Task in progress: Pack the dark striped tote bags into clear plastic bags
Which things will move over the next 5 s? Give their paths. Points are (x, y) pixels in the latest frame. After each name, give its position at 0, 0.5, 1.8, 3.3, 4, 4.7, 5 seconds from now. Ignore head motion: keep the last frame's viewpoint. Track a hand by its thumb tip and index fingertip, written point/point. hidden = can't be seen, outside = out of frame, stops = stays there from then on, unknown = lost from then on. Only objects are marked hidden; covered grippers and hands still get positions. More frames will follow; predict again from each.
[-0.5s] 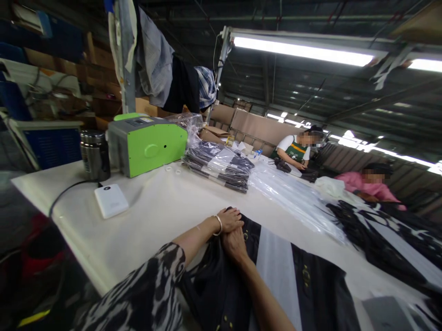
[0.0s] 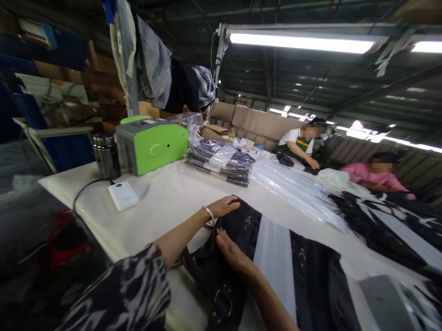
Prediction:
dark tote bag with grey stripe: (273, 271) (274, 269) (268, 267) (252, 249) (255, 249) stops
left hand: (237, 208)/(236, 207) (214, 242)/(213, 247) (235, 196)/(233, 196) (306, 243)/(298, 231) (302, 220)/(302, 217) (303, 215)/(301, 211) (307, 229)/(309, 228)
right hand: (216, 237)/(216, 229) (228, 213)/(231, 201) (303, 228)/(298, 220) unknown

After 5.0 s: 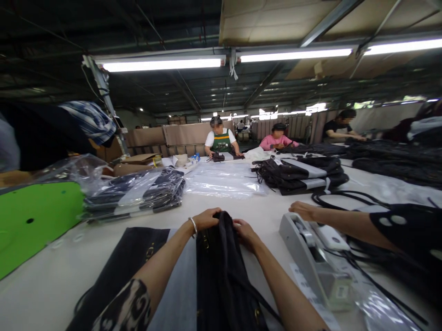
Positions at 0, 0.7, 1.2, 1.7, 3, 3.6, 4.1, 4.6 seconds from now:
dark tote bag with grey stripe: (181, 283) (177, 290) (177, 299) (170, 301) (173, 303) (181, 301) (181, 309) (192, 300)
left hand: (221, 222)/(225, 218) (230, 217)/(226, 221) (230, 216)/(226, 221) (229, 215)/(223, 221) (225, 212)/(221, 219) (245, 241)/(242, 228) unknown
right hand: (228, 223)/(231, 225) (227, 233)/(229, 229) (231, 267)/(236, 270) (221, 277)/(225, 285) (247, 288)/(245, 271) (253, 296)/(249, 288) (214, 228)/(224, 214) (217, 238)/(227, 225)

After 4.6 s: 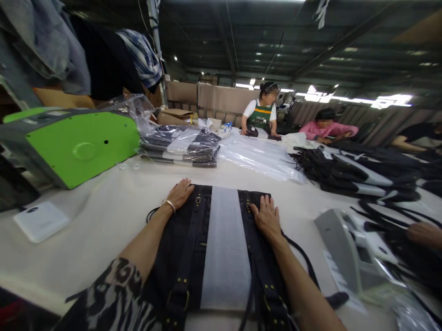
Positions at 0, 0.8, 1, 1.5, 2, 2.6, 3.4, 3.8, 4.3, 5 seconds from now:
dark tote bag with grey stripe: (225, 241) (232, 232) (232, 228) (231, 222) (232, 229) (226, 241) (231, 228) (229, 231) (230, 233) (231, 237)
left hand: (193, 190)/(192, 183) (209, 178)/(206, 171) (207, 181)/(203, 170) (197, 202)/(194, 190) (196, 231)/(195, 219) (270, 315)/(271, 315) (226, 207)/(221, 210) (224, 199)/(223, 208) unknown
right hand: (254, 205)/(263, 198) (265, 194)/(272, 189) (270, 195)/(277, 188) (276, 225)/(283, 215) (272, 244)/(279, 229) (265, 284)/(245, 255) (246, 214)/(249, 216) (231, 215)/(232, 219) (299, 291)/(302, 298) outside

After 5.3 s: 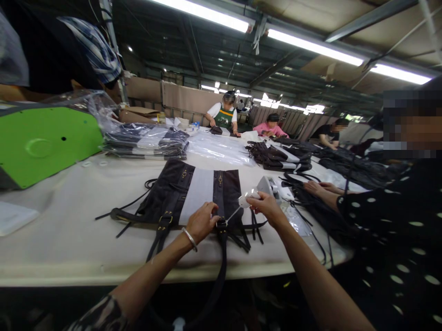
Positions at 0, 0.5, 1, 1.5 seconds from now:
small white barcode hang tag: (248, 199) (232, 188) (221, 201) (221, 201)
left hand: (216, 217)/(217, 212) (212, 217)/(213, 217) (219, 246)/(216, 246) (219, 247)/(218, 224)
right hand: (246, 199)/(248, 201) (234, 182)/(234, 185) (232, 193)/(235, 190) (287, 228)/(285, 226)

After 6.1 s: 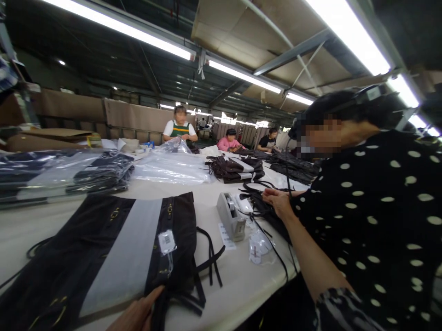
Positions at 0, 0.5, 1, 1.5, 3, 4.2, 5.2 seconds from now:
long white printed label: hidden hidden hidden hidden (182, 329) outside outside
right hand: (266, 198)/(266, 191) (253, 206)/(252, 207) (266, 200)/(263, 200) (260, 200)/(258, 200) (202, 300)/(200, 285) outside outside

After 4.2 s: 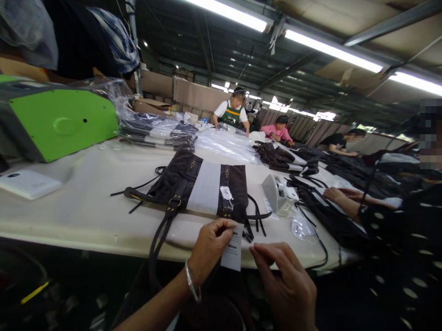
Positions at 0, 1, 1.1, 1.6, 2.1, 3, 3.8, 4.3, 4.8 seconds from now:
long white printed label: (233, 248) (233, 248) (234, 249) (244, 257) (248, 240) hidden hidden (242, 241) (237, 249)
left hand: (235, 230)/(239, 230) (231, 235)/(236, 228) (235, 238)/(240, 232) (238, 260)/(253, 249) (233, 213)/(231, 209) (225, 208)/(227, 205) (228, 210)/(227, 207) (228, 212)/(228, 211) (226, 212)/(226, 211)
right hand: (257, 252)/(254, 249) (243, 247)/(240, 245) (243, 245)/(240, 244) (251, 244)/(249, 239) (248, 219)/(242, 220) (231, 213)/(229, 209) (229, 211)/(225, 207) (227, 213)/(230, 210) (225, 215)/(229, 211)

